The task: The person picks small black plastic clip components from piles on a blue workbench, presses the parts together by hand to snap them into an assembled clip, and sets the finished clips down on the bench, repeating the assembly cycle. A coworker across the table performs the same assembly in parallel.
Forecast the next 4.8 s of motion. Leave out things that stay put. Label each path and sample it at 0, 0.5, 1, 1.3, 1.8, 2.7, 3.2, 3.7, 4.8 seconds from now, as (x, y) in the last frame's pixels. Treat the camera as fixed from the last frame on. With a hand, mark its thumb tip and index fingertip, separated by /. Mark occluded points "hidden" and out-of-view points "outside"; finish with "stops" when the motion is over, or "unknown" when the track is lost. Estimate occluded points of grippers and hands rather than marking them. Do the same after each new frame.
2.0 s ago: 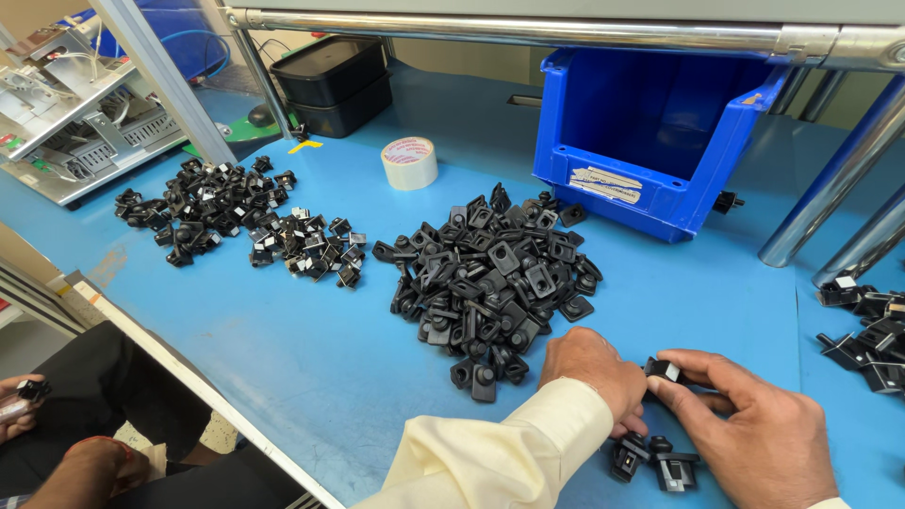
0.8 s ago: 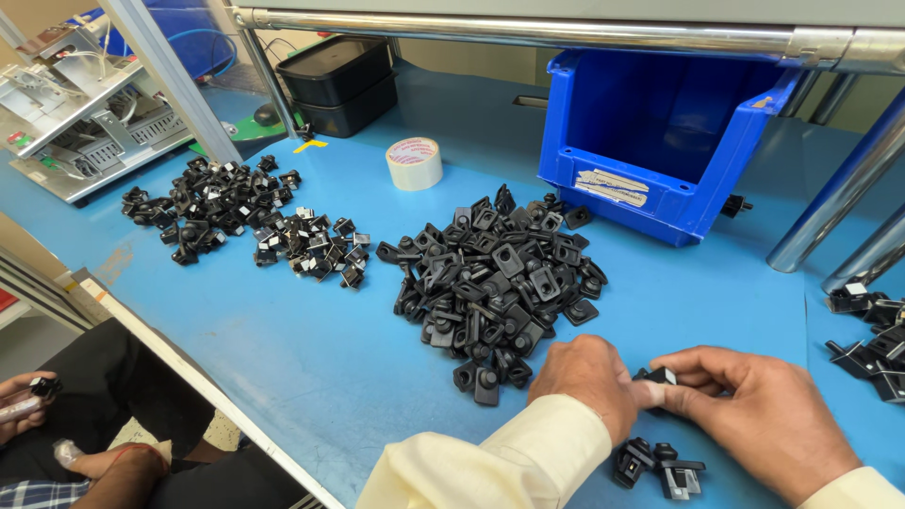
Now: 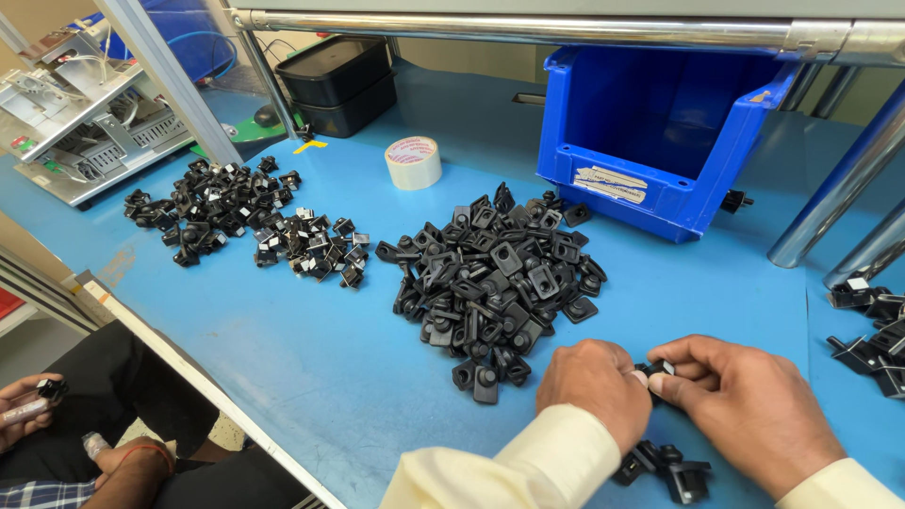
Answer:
black clip with white tab and rubber cover: (655, 370) (660, 366) (664, 368) (664, 367) (661, 363) (666, 354) (667, 363) (664, 368) (664, 352)
left hand: (639, 376)/(632, 382) (672, 388)/(634, 361) (665, 398)/(653, 354) (681, 411)/(652, 354) (672, 392)/(632, 388) (665, 369)/(654, 337) (669, 385)/(646, 400) (654, 387)/(643, 387) (687, 380)/(663, 390)
right hand: (658, 384)/(662, 363) (682, 378)/(680, 353) (684, 380)/(680, 359) (685, 371)/(685, 360) (687, 367)/(683, 358) (681, 369)/(685, 344) (692, 373)/(687, 352) (673, 372)/(676, 353) (694, 346)/(681, 353)

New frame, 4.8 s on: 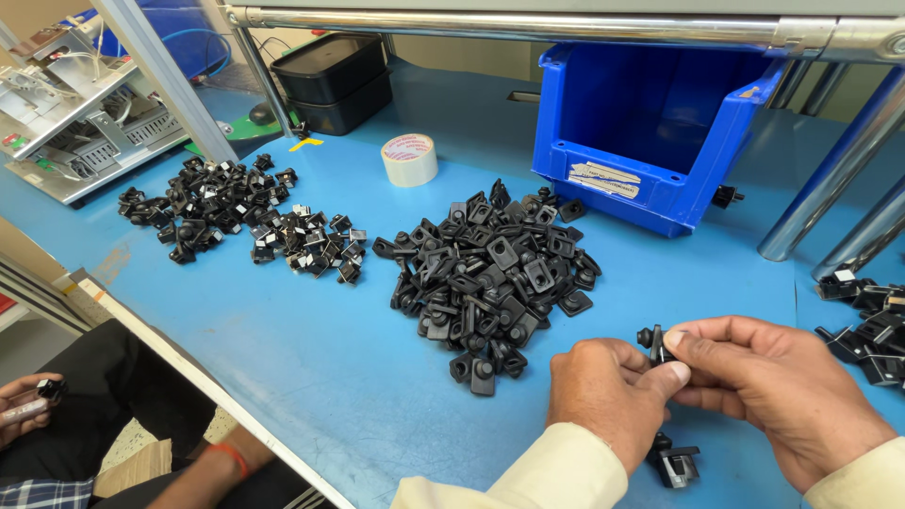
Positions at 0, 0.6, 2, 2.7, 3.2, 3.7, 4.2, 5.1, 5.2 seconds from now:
black clip with white tab and rubber cover: (658, 345) (656, 360) (643, 314) (581, 306) (635, 325) (638, 346) (645, 348) (683, 357) (671, 353)
left hand: (680, 372)/(657, 383) (680, 364)/(661, 390) (642, 316)/(652, 361) (551, 283)/(584, 306) (613, 304)/(630, 314) (620, 327)/(634, 333) (648, 352)/(645, 347) (681, 330)/(685, 331) (683, 343)/(679, 341)
right hand: (687, 339)/(674, 346) (678, 353)/(678, 377) (644, 306)/(654, 297) (662, 294)/(644, 320) (654, 320)/(642, 337) (676, 323)/(657, 353) (683, 339)/(676, 351) (702, 327)/(694, 345) (694, 331)/(685, 344)

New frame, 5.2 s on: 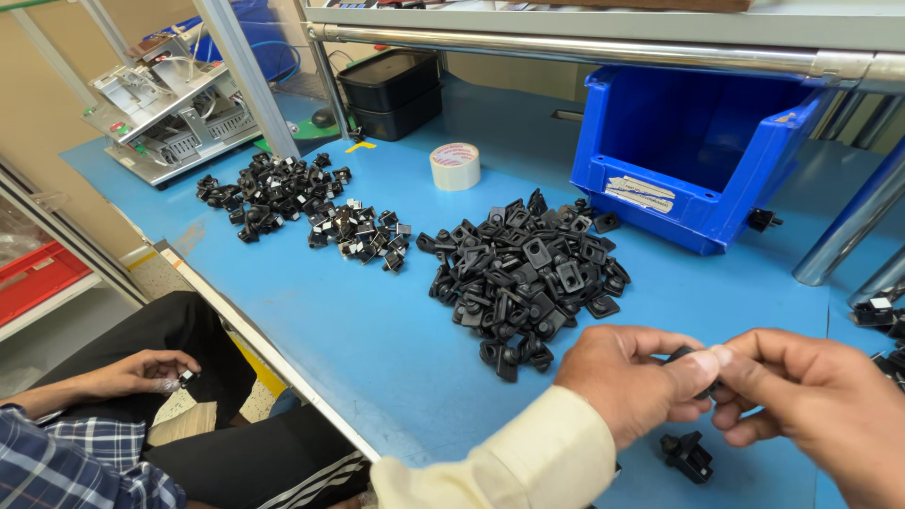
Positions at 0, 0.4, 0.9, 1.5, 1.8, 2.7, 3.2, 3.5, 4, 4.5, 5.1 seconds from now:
black clip with white tab and rubber cover: (696, 370) (702, 380) (713, 379) (715, 378) (715, 378) (735, 415) (757, 418) (748, 425) (744, 434) (746, 449) (768, 481)
left hand: (707, 357)/(704, 358) (691, 345)/(697, 353) (701, 341)/(716, 358) (686, 323)/(713, 369) (654, 297)/(691, 365) (726, 361)/(733, 403) (764, 386)/(773, 399) (769, 387)/(767, 410) (754, 393)/(757, 415) (727, 399)/(726, 420) (745, 420)/(745, 444)
right hand: (721, 352)/(712, 366) (742, 367)/(722, 375) (745, 377)/(729, 395) (762, 389)/(741, 405) (777, 402)/(753, 417) (766, 432)/(767, 451) (770, 419)/(771, 452) (763, 427)/(766, 455) (763, 442)/(774, 473) (778, 476)/(789, 483) (793, 499)/outside

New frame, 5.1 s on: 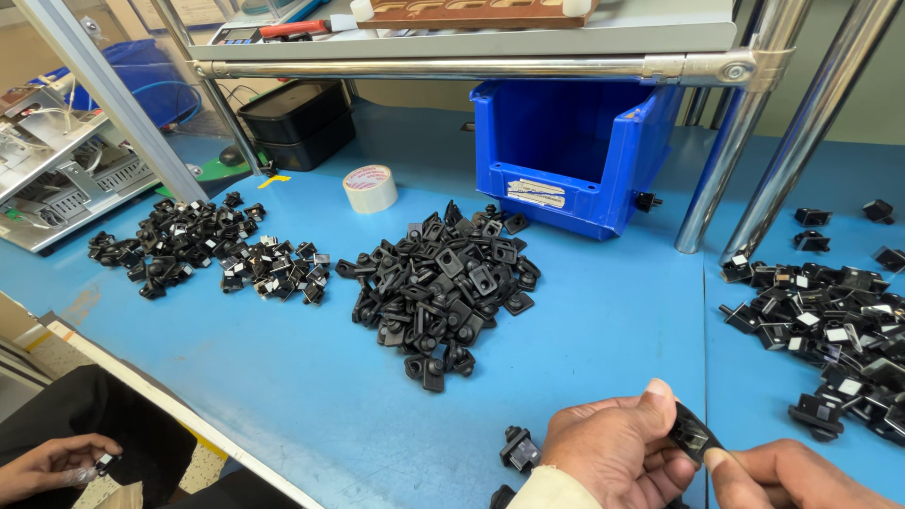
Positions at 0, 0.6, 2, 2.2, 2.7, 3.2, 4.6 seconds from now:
black clip with white tab and rubber cover: (692, 434) (694, 416) (758, 394) (763, 398) (764, 419) (738, 385) (770, 404)
left hand: (661, 383)/(667, 404) (675, 379)/(668, 392) (789, 421)/(757, 375) (793, 432)/(751, 372) (812, 462)/(768, 408) (762, 404)/(725, 376) (773, 453)/(774, 365)
right hand: (716, 445)/(731, 454) (713, 466)/(730, 472) (836, 408)/(816, 410) (837, 398)/(813, 406) (804, 402)/(812, 409) (801, 426)/(791, 392) (808, 429)/(809, 413)

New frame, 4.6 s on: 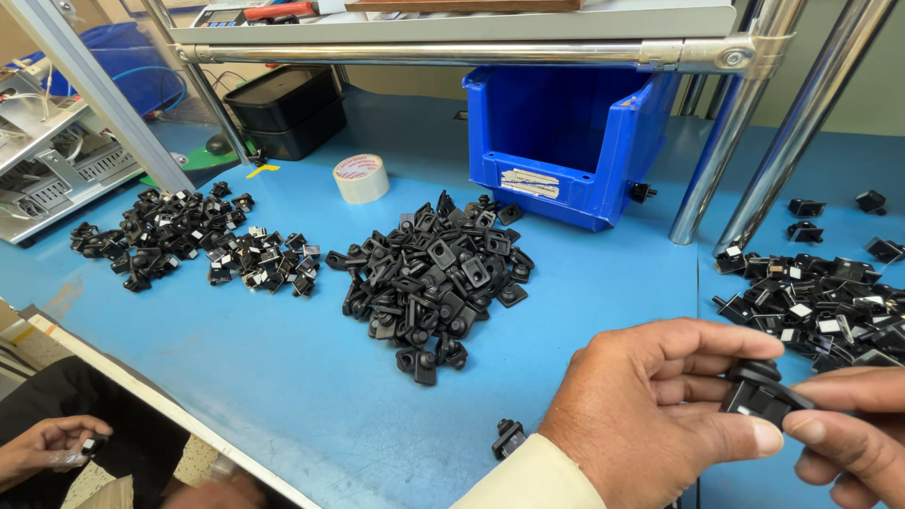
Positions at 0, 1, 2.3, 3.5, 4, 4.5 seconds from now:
black clip with white tab and rubber cover: (761, 394) (752, 394) (758, 415) (775, 432) (790, 432) (782, 401)
left hand: (765, 444)/(767, 357) (787, 423)/(763, 366) (768, 423)/(761, 399) (815, 445)/(775, 425) (840, 458)/(804, 437) (845, 409)/(785, 400)
right hand: (796, 417)/(798, 402) (808, 411)/(809, 408) (823, 420)/(817, 430) unknown

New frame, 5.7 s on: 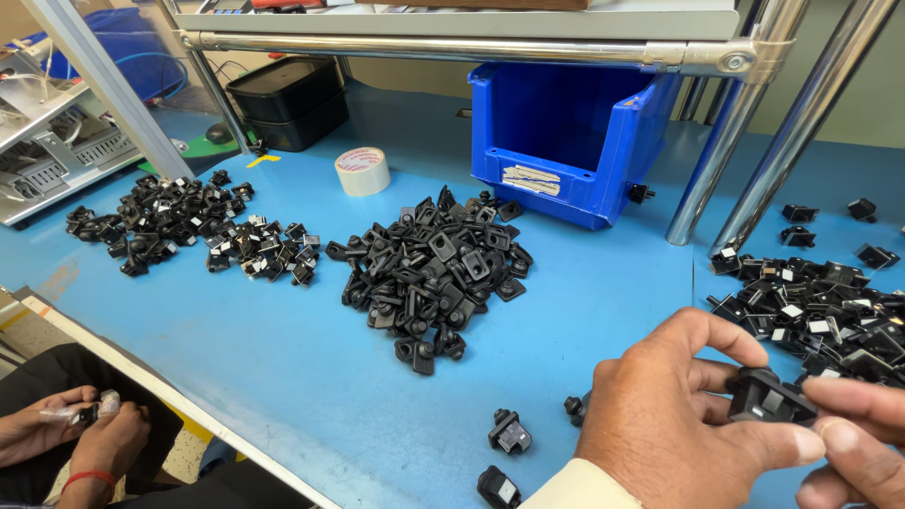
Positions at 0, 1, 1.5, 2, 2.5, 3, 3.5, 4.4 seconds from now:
black clip with white tab and rubber cover: (769, 400) (650, 436) stops
assembled black clip with rubber cover: (794, 402) (794, 402) (807, 423) (851, 456) (797, 444) (806, 461) (779, 414) (698, 398)
black rectangular rubber cover: hidden hidden hidden hidden (579, 351) (585, 372) (596, 377) (542, 353)
left hand: (828, 448)/(751, 370) (531, 347)/(525, 332) (446, 278)/(447, 261) (468, 270)/(480, 256) (574, 354)/(570, 342) (584, 377)/(583, 369) (588, 370)/(586, 363) (535, 351)/(536, 343)
right hand: (831, 430)/(827, 401) (792, 391)/(790, 372) (807, 438)/(819, 417) (852, 480)/(868, 464) (817, 464)/(824, 433) (812, 481)/(819, 438) (821, 424)/(800, 424) (744, 409)/(732, 389)

